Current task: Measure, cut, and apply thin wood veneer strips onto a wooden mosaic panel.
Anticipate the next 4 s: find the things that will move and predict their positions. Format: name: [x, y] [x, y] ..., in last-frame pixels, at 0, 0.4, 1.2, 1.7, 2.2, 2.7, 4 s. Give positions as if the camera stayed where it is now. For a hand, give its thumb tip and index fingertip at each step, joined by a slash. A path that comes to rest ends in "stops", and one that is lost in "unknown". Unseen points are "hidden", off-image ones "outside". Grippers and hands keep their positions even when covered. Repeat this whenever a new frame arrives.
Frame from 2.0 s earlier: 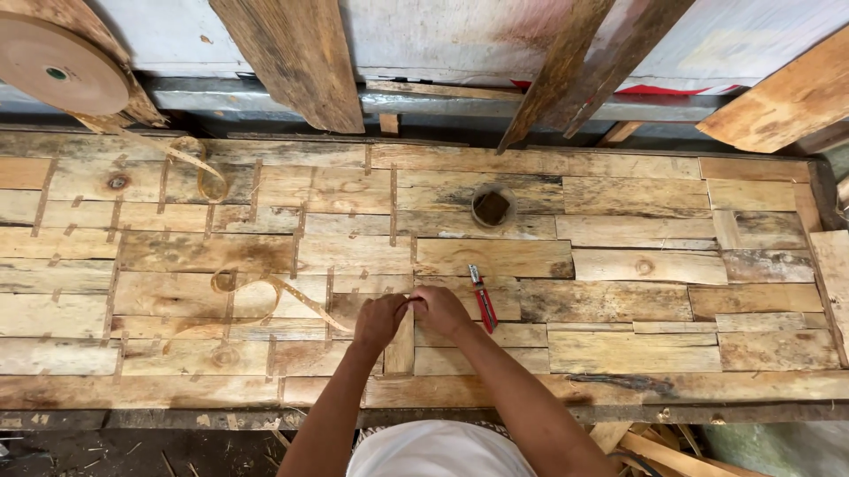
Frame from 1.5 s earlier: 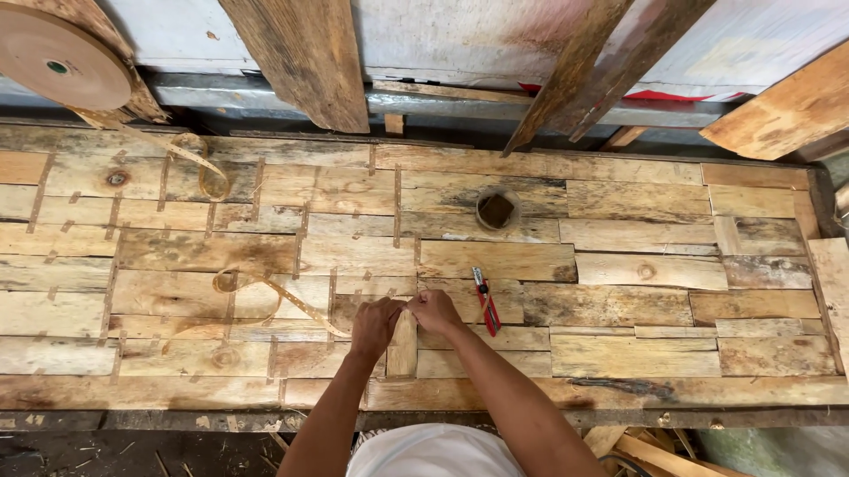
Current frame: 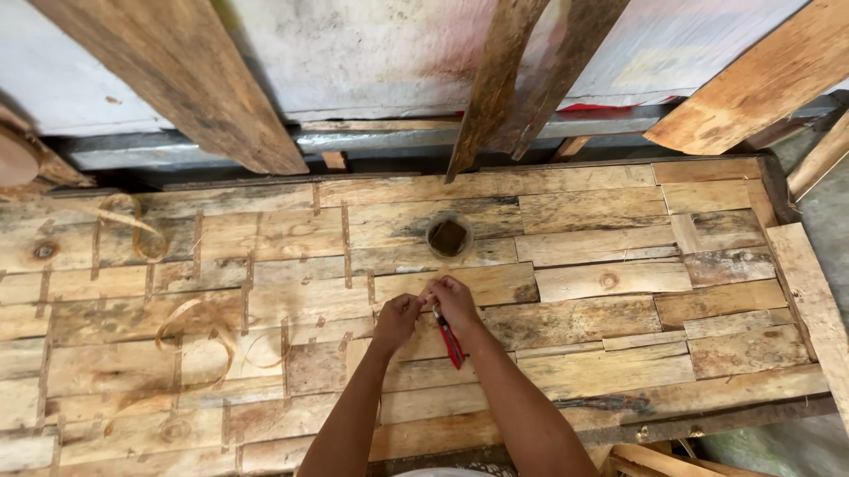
torn strip of brown paper tape: [431, 299] [477, 218] [468, 207] [469, 212] [430, 260] [416, 279] [394, 298]
left hand: [422, 296]/[424, 310] [448, 250]/[451, 261] [443, 230]/[434, 247] [448, 233]/[436, 247] [409, 276]/[404, 292] [381, 314]/[379, 331] [364, 345]/[363, 358]
right hand: [430, 280]/[430, 291] [460, 235]/[456, 240] [457, 224]/[472, 239] [445, 235]/[471, 230] [446, 236]/[473, 232] [449, 231]/[471, 235] [423, 261]/[432, 249]

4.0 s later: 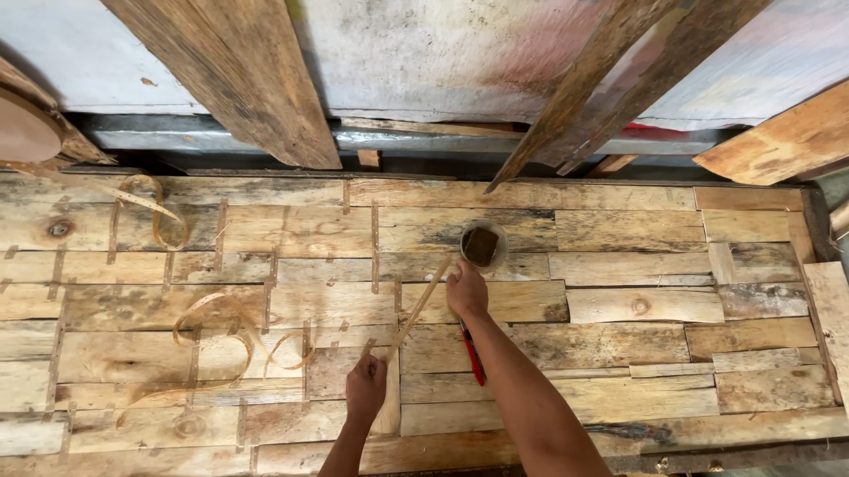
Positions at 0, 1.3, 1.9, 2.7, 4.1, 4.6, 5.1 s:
torn strip of brown paper tape: [417, 310] [408, 366] [399, 397] [394, 395] stops
left hand: [382, 357]/[380, 371] [380, 423]/[376, 431] [399, 455]/[393, 464] [394, 457]/[386, 465] [380, 359]/[389, 320] stops
right hand: [449, 273]/[459, 261] [443, 287]/[444, 289] [397, 304]/[403, 305] [392, 313]/[399, 314] [393, 309]/[410, 308] [390, 309]/[409, 308] [393, 302]/[409, 306]

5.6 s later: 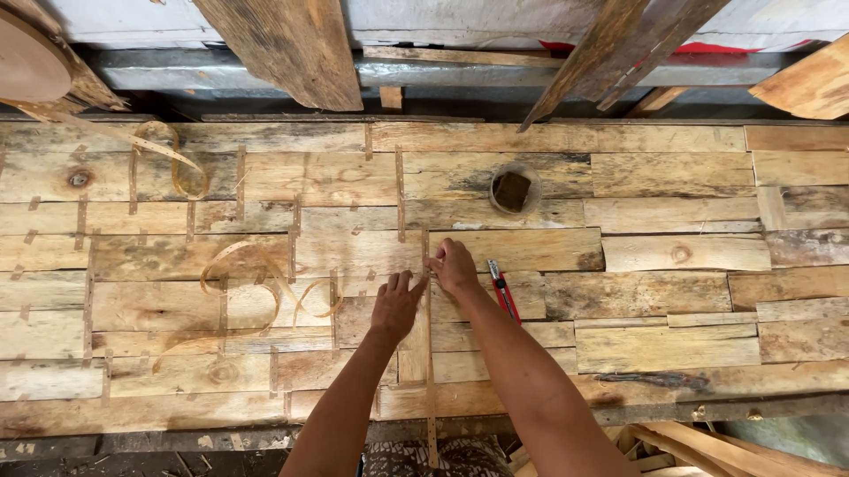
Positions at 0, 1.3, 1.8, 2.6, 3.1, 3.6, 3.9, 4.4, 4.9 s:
left hand: [413, 307]/[426, 274] [411, 305]/[426, 269] [417, 310]/[426, 272] [416, 311]/[426, 270] [417, 313]/[425, 276] [408, 317]/[431, 291] [405, 324]/[433, 294] [411, 339]/[433, 309] [421, 339]/[433, 312]
right hand: [424, 260]/[441, 257] [432, 282]/[447, 287] [423, 287]/[448, 287] [425, 301]/[445, 286] [428, 307]/[445, 287] [438, 291]/[447, 285] [444, 306]/[453, 299] [445, 310]/[453, 303] [445, 339]/[456, 339]

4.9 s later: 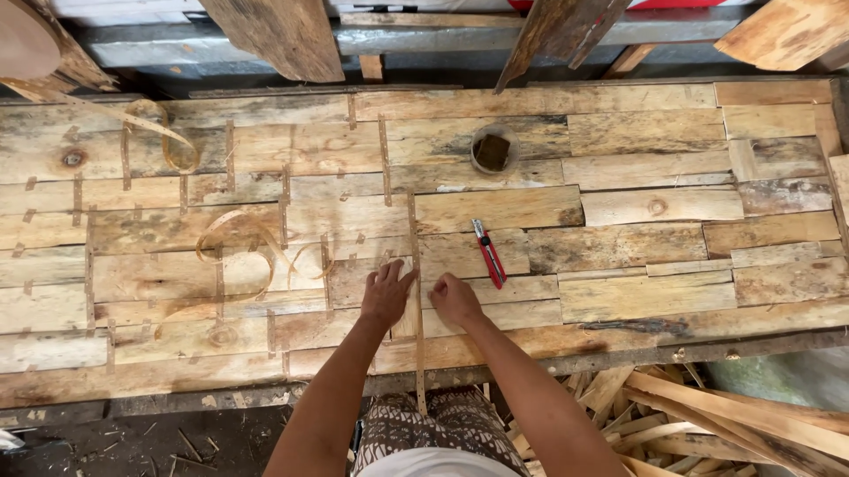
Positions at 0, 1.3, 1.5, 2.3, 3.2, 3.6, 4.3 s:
right hand: [428, 294]/[438, 294] [419, 341]/[432, 334] [420, 343]/[433, 340] [431, 302]/[445, 309] [413, 285]/[431, 272] [415, 299]/[430, 278] [412, 329]/[426, 287]

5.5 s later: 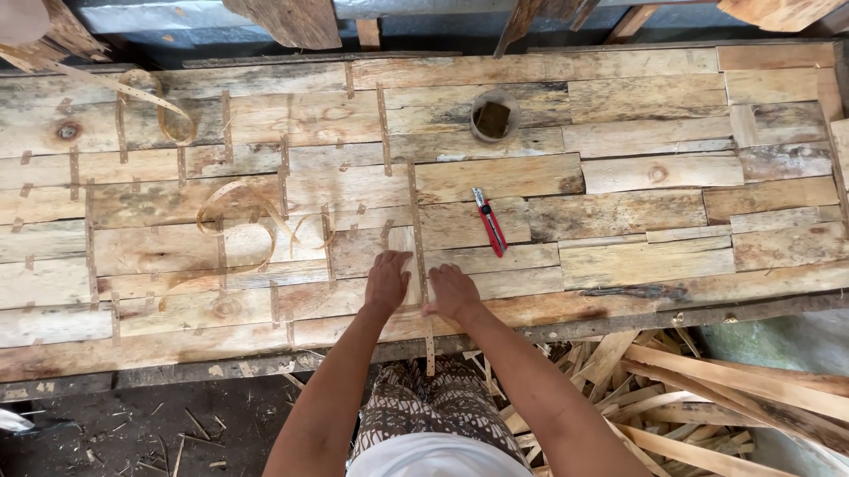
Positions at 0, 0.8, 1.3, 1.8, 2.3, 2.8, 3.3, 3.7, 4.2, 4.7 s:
torn strip of brown paper tape: [422, 270] [423, 268] [421, 254] [419, 231] stops
left hand: [409, 273]/[411, 251] [439, 328]/[426, 338] [437, 327]/[436, 337] [414, 297]/[415, 303] [405, 245]/[401, 250] [398, 232]/[396, 235] [393, 232]/[394, 239] [386, 255]/[384, 257] [425, 318]/[413, 304] [427, 304]/[409, 299]
right hand: [421, 318]/[436, 279] [433, 304]/[443, 294] [429, 315]/[439, 294] [422, 285]/[436, 283] [411, 280]/[420, 240] [474, 146]/[500, 122] [468, 145]/[487, 123] [422, 312]/[427, 283] [431, 307]/[431, 297] [438, 332]/[433, 310]

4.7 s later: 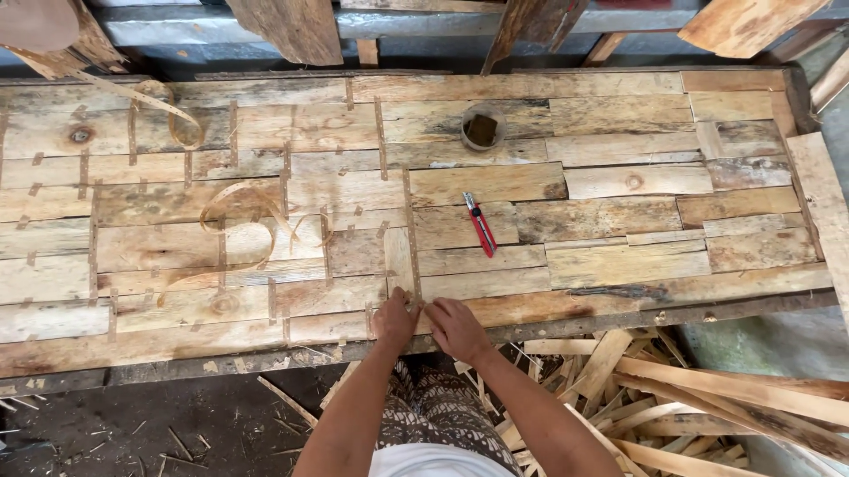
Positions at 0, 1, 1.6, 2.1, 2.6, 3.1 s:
left hand: [422, 304]/[405, 300] [410, 302]/[400, 296] [406, 290]/[395, 283] [383, 233]/[379, 245] [382, 231]/[380, 240] [355, 232]/[360, 233]
right hand: [433, 328]/[428, 307] [436, 291]/[440, 285] [414, 310]/[431, 282] [380, 278]/[395, 240] [382, 276]/[388, 236] [381, 269]/[393, 231]

